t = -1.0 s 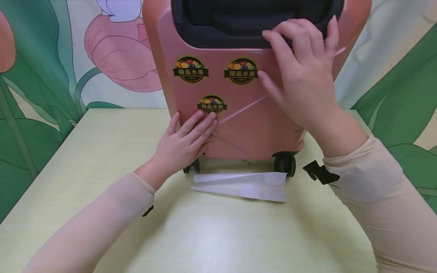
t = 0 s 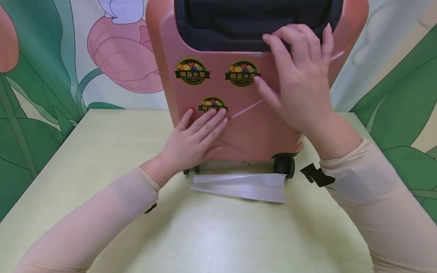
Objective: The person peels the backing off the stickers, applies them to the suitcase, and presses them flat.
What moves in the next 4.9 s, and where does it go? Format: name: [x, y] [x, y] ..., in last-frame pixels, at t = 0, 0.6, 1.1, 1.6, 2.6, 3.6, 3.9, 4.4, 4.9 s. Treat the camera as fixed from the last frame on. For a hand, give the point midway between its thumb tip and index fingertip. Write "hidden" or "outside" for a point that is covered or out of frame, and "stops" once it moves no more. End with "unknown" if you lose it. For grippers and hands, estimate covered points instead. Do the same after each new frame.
white sticker backing sheet: [240, 187] [240, 187] [240, 187] [240, 187] [240, 187] [243, 187] [245, 187] [234, 200] [234, 202]
round fruit sticker: hidden hidden hidden hidden hidden hidden hidden [249, 196] [250, 187]
round fruit sticker: hidden hidden hidden hidden hidden hidden hidden [275, 192] [275, 173]
left hand: [225, 133] [228, 128] [222, 130] [215, 141] [221, 151] [237, 183] [240, 186] [238, 193] [239, 197]
right hand: [258, 61] [258, 63] [256, 63] [256, 63] [252, 143] [260, 197] [262, 194] [261, 184] [257, 180]

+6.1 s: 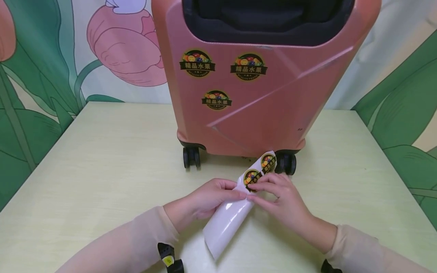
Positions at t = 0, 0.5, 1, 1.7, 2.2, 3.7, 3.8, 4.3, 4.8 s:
white sticker backing sheet: [238, 205] [236, 209] [236, 208] [240, 205] [239, 201] [235, 196] stops
round fruit sticker: [253, 180] [250, 182] [249, 182] [253, 184] [259, 186] [257, 171] [255, 171] [254, 171] [253, 165]
round fruit sticker: [268, 163] [258, 170] [255, 176] [273, 192] [275, 203] [270, 205] stops
left hand: [246, 190] [246, 192] [245, 192] [242, 190] [237, 189] [247, 176] [248, 175] [250, 171] [248, 169]
right hand: [245, 189] [246, 190] [247, 189] [251, 188] [257, 183] [262, 170] [259, 171] [252, 174] [248, 176]

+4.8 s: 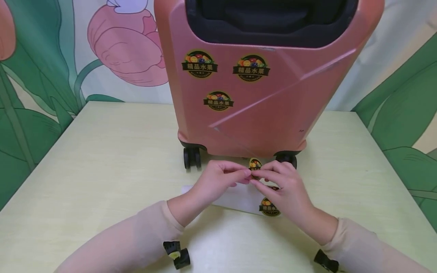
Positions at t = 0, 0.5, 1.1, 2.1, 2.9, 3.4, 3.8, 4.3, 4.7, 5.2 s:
round fruit sticker: [255, 166] [249, 162] [249, 157] [242, 136] [239, 129] stops
left hand: [249, 170] [236, 164] [237, 161] [226, 159] [222, 148] [222, 146] [227, 125] [235, 117] [231, 125] [230, 142]
right hand: [249, 177] [262, 161] [258, 163] [252, 142] [249, 137] stops

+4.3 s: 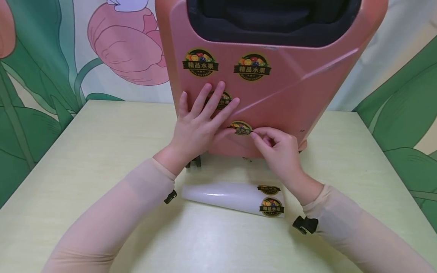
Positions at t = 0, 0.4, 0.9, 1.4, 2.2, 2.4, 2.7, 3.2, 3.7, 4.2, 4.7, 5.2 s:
left hand: [235, 117] [232, 125] [231, 142] [231, 143] [232, 147] [237, 149] [241, 140] [238, 146] [244, 137] [239, 145] [241, 148] [237, 146]
right hand: [249, 135] [249, 135] [250, 134] [255, 131] [258, 59] [258, 60] unknown

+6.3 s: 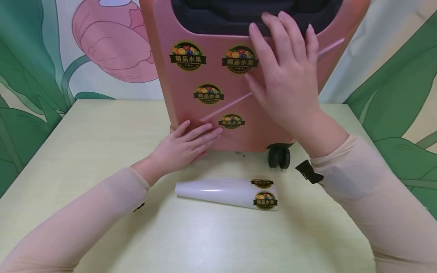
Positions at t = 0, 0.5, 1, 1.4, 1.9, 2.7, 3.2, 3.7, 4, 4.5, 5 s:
white sticker backing sheet: [228, 192] [228, 192] [228, 192] [228, 192] [228, 192] [226, 178] [222, 174] [218, 178] [215, 174] [212, 175] [211, 171]
round fruit sticker: [265, 200] [265, 200] [265, 200] [265, 200] [265, 200] [258, 182] [254, 174] [254, 176] [255, 174] [257, 176] [258, 177]
left hand: [214, 144] [213, 157] [217, 173] [216, 178] [221, 181] [242, 191] [243, 180] [247, 178] stops
right hand: [246, 58] [262, 140] [267, 183] [270, 187] [269, 187] [262, 168] [259, 163] [259, 164] [253, 174] [251, 178] [250, 177]

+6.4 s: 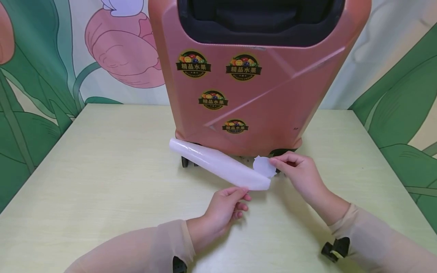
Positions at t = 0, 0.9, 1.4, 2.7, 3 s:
white sticker backing sheet: [220, 165] [230, 204] stops
round fruit sticker: [264, 167] [259, 166] [264, 161] [268, 133] [277, 117]
left hand: [248, 185] [250, 164] [250, 162] [251, 139] [248, 134]
right hand: [266, 159] [263, 169] [261, 175] [279, 141] [286, 129]

